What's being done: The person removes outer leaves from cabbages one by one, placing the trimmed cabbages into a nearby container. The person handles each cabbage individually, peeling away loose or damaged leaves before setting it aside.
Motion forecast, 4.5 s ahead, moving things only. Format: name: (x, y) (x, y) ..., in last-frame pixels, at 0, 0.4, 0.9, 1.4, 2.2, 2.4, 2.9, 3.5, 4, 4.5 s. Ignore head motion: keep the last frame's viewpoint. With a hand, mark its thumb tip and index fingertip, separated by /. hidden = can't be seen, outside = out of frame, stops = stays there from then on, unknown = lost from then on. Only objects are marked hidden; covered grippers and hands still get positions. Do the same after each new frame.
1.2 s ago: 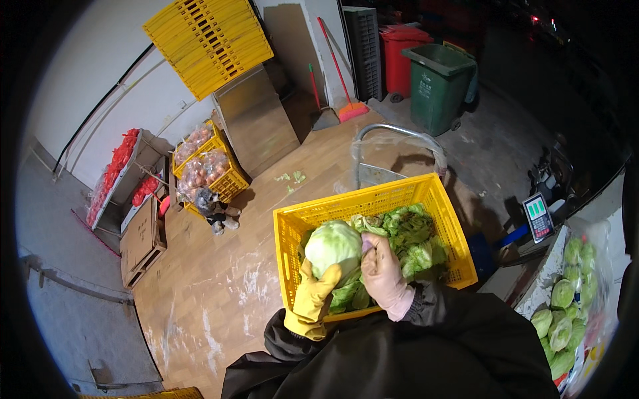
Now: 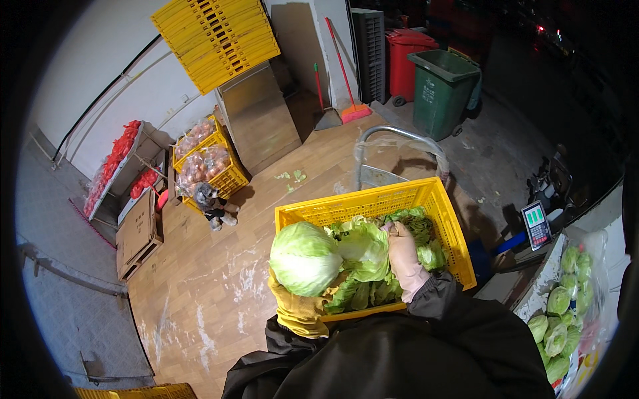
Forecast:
pale green cabbage: (305, 258) (313, 251) (325, 258) (320, 253) (374, 261) (415, 246) (450, 277) (529, 329) outside outside
left hand: (271, 266)/(305, 238) (277, 258)/(310, 231) (289, 254)/(316, 235) (281, 253)/(307, 231) (350, 247)/(374, 253) (365, 238)/(381, 270) (454, 248)/(456, 255) (458, 264)/(450, 272) (400, 258)/(392, 267) (384, 276)/(386, 256)
right hand: (386, 234)/(382, 230) (358, 264)/(354, 230) (353, 276)/(359, 262) (375, 272)/(383, 266) (389, 279)/(374, 220) (437, 217)/(405, 217) (474, 267)/(461, 257) (541, 347)/(540, 324) (518, 391)/(530, 393) outside

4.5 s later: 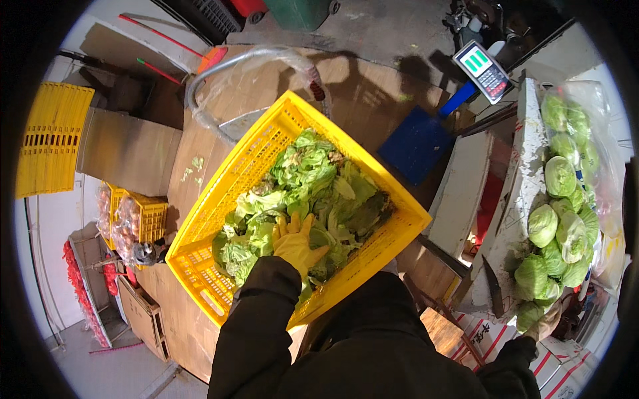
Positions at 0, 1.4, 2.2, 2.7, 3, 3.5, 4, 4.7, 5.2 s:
leafy green cabbage: hidden (290, 215) (206, 278) (222, 307) (206, 314) (245, 311) (218, 325) (205, 326) (213, 322)
left hand: (317, 244)/(305, 219) (264, 219)/(276, 206) (172, 284)/(189, 252) (178, 311)/(205, 275) (173, 311)/(191, 282) (197, 314)/(217, 277) (201, 348)/(201, 302) (181, 341)/(181, 302) (165, 325)/(183, 292)
right hand: (555, 312)/(557, 308) (288, 196)/(296, 185) (242, 227)/(238, 216) (214, 233)/(206, 235) (238, 200)/(241, 189) (213, 259)/(224, 261) (239, 215)/(241, 214) (254, 236)/(249, 222) (197, 290)/(195, 285)

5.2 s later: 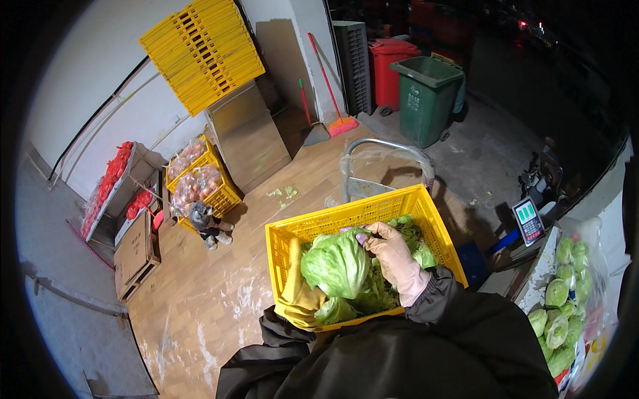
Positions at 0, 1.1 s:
leafy green cabbage: (335, 264) (344, 280)
left hand: (296, 244)/(328, 236) (327, 266)/(339, 254)
right hand: (356, 235)/(354, 233) (358, 279)/(360, 273)

